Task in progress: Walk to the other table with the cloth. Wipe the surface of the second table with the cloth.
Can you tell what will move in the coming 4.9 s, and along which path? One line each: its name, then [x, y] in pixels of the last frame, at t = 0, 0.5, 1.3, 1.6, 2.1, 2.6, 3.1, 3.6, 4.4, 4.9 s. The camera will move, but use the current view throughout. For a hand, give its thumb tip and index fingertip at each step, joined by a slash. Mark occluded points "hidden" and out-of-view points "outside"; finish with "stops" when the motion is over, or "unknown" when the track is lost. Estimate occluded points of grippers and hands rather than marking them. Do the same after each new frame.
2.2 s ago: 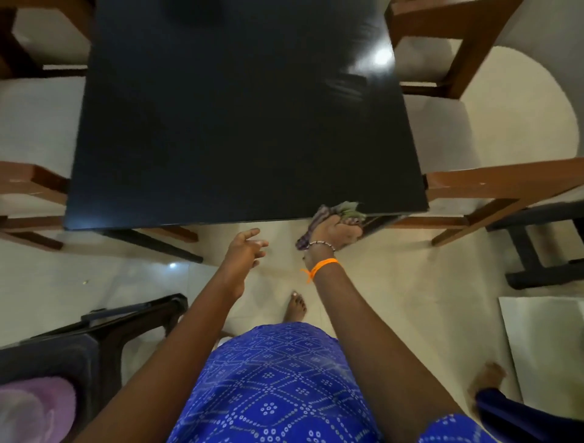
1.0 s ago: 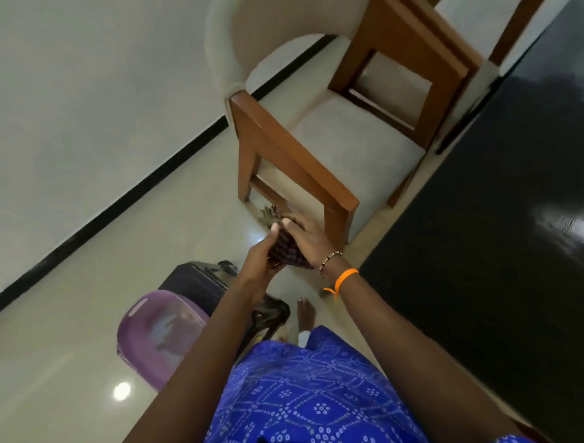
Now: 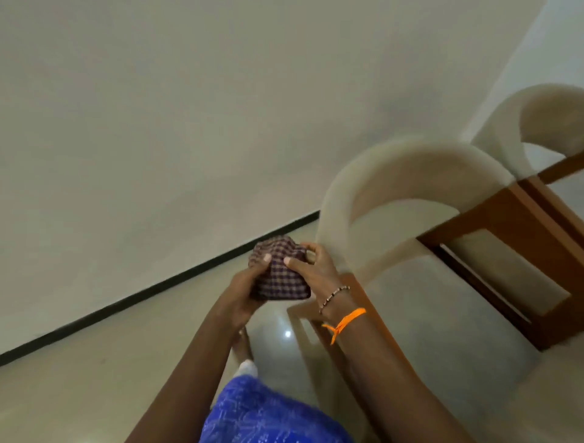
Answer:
checkered cloth: [280, 270] [260, 153] [396, 99] [436, 95] [518, 78] outside outside outside outside outside
left hand: [273, 253]/[282, 260] [260, 140]/[261, 147] [397, 83]/[396, 90] [442, 80]/[441, 85] [520, 68]/[518, 75] outside outside outside outside outside
right hand: [286, 262]/[297, 247] [267, 142]/[268, 140] [404, 98]/[412, 100] [443, 102]/[438, 99] [528, 76]/[524, 81] outside outside outside outside outside

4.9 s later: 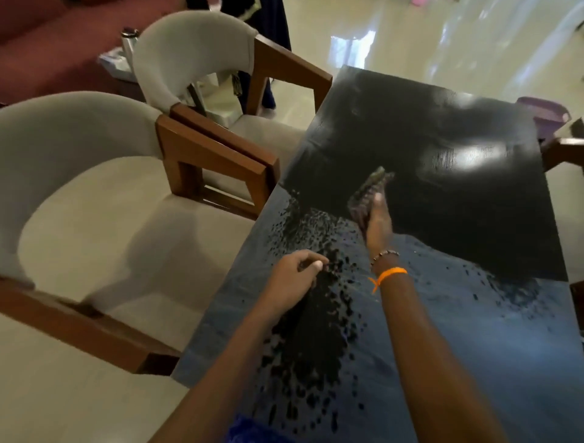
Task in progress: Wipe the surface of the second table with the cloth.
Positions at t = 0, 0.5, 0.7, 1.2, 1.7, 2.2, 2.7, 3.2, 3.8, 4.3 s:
checkered cloth: [368, 195] [312, 206] [285, 199] [304, 158] [311, 145] [337, 201] [428, 234] [389, 233] [530, 270] [506, 229]
left hand: [319, 259]/[330, 262] [268, 229]/[273, 217] [260, 225]/[262, 211] [267, 215]/[266, 195] [274, 209]/[272, 189] [307, 238]/[311, 225] [323, 255]/[322, 233] [357, 264]/[358, 246] [435, 309]/[425, 272] [464, 305]/[457, 267]
right hand: [373, 195]/[365, 194] [289, 218]/[298, 198] [267, 214]/[274, 192] [284, 166]/[294, 148] [294, 150]/[303, 133] [323, 215]/[332, 192] [404, 234]/[424, 221] [377, 246]/[378, 223] [501, 267]/[518, 252] [490, 233]/[490, 214]

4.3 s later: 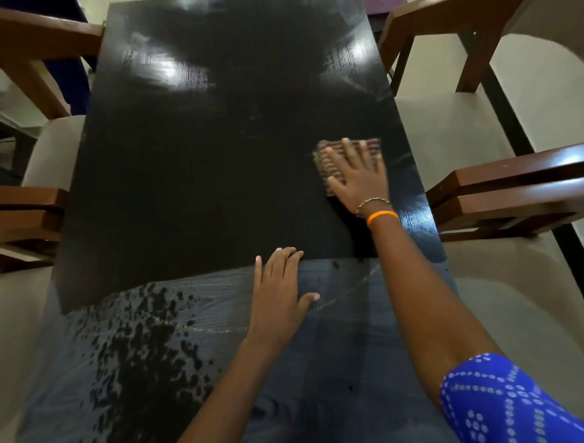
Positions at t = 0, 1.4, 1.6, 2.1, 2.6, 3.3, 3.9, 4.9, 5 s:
checkered cloth: [348, 164] [191, 260] [100, 278] [75, 241] [87, 322] [89, 337] [182, 330] [331, 341] [395, 336]
left hand: [319, 286]/[301, 244] [135, 334]/[114, 294] [62, 363]/[37, 326] [20, 395]/[3, 359] [26, 400]/[3, 364] [6, 418]/[3, 383] outside [192, 423]/[196, 384] [218, 423]/[224, 384]
right hand: [331, 178]/[330, 150] [163, 282]/[174, 243] [70, 311]/[81, 270] [56, 265]/[50, 231] [74, 358]/[75, 312] [62, 372]/[72, 323] [165, 357]/[171, 311] [309, 365]/[316, 316] [366, 360]/[379, 311]

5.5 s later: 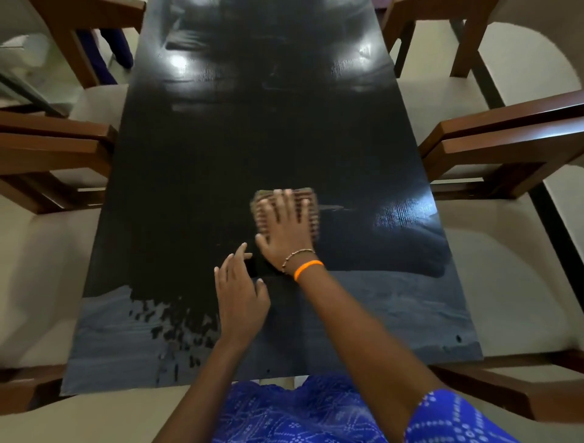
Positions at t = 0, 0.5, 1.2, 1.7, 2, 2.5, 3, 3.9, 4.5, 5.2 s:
checkered cloth: [285, 215] [411, 194] [406, 260] [156, 258] [143, 270] [217, 262] [107, 258] [185, 317] [106, 355] [305, 349]
left hand: [258, 281]/[243, 244] [316, 276]/[312, 242] [306, 289]/[298, 250] [125, 333]/[108, 300] [98, 342]/[69, 316] [64, 337]/[68, 314] [65, 357]/[74, 343] [89, 397]/[101, 389] [93, 403]/[101, 393] [186, 391]/[199, 379]
right hand: [262, 235]/[268, 201] [388, 205]/[396, 174] [372, 263]/[393, 235] [131, 281]/[130, 243] [126, 290]/[122, 255] [192, 274]/[207, 240] [95, 281]/[80, 251] [173, 343]/[168, 300] [83, 391]/[71, 347] [298, 377]/[285, 330]

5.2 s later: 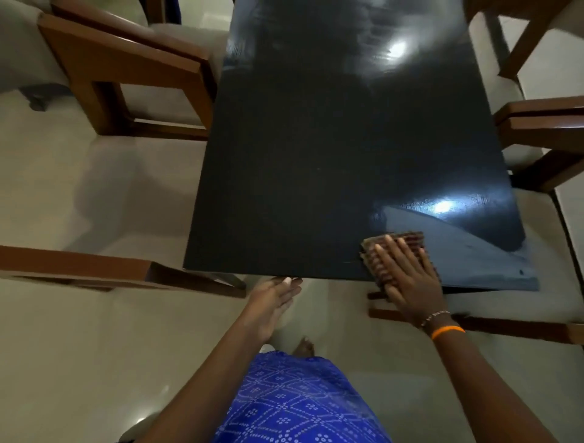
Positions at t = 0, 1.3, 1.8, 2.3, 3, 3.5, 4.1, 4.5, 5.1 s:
checkered cloth: [398, 258] [513, 244] [370, 214] [434, 195] [429, 179] [506, 207] [510, 216] [527, 269] [368, 264]
left hand: [292, 279]/[297, 275] [373, 279]/[370, 263] [366, 271]/[348, 238] [351, 263]/[325, 223] [391, 295]/[377, 229] [432, 299]/[439, 236] [455, 277]/[465, 223] [453, 275]/[464, 223] [295, 282]/[284, 248]
right hand: [386, 282]/[379, 243] [489, 241]/[495, 222] [355, 230]/[350, 204] [403, 191]/[420, 175] [412, 185]/[412, 163] [488, 207]/[492, 186] [489, 215]/[503, 191] [504, 277]/[514, 251] [339, 294]/[351, 243]

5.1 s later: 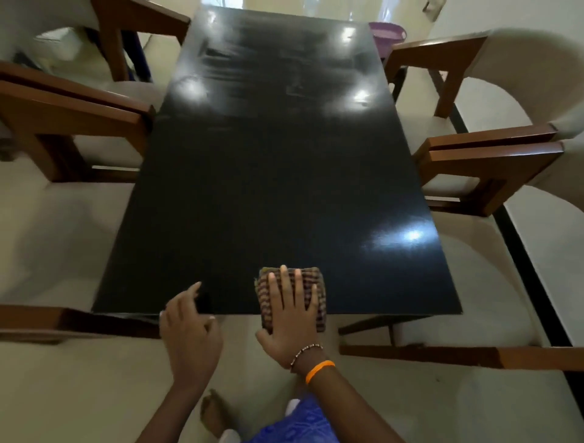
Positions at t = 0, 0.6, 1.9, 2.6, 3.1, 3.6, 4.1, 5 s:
checkered cloth: [290, 296] [119, 292] [184, 295] [392, 298] [450, 301] [446, 310] [291, 304] [109, 310]
left hand: [211, 320]/[199, 285] [70, 329]/[94, 316] [156, 332]/[172, 321] [308, 325]/[316, 321] [349, 326]/[354, 323] [325, 329]/[330, 326] [176, 346]/[181, 323] [53, 349]/[75, 330]
right hand: [260, 330]/[274, 276] [89, 325]/[89, 287] [190, 317]/[162, 294] [391, 309]/[374, 289] [460, 317]/[462, 289] [437, 313]/[465, 313] [272, 305]/[303, 308] [89, 320]/[125, 304]

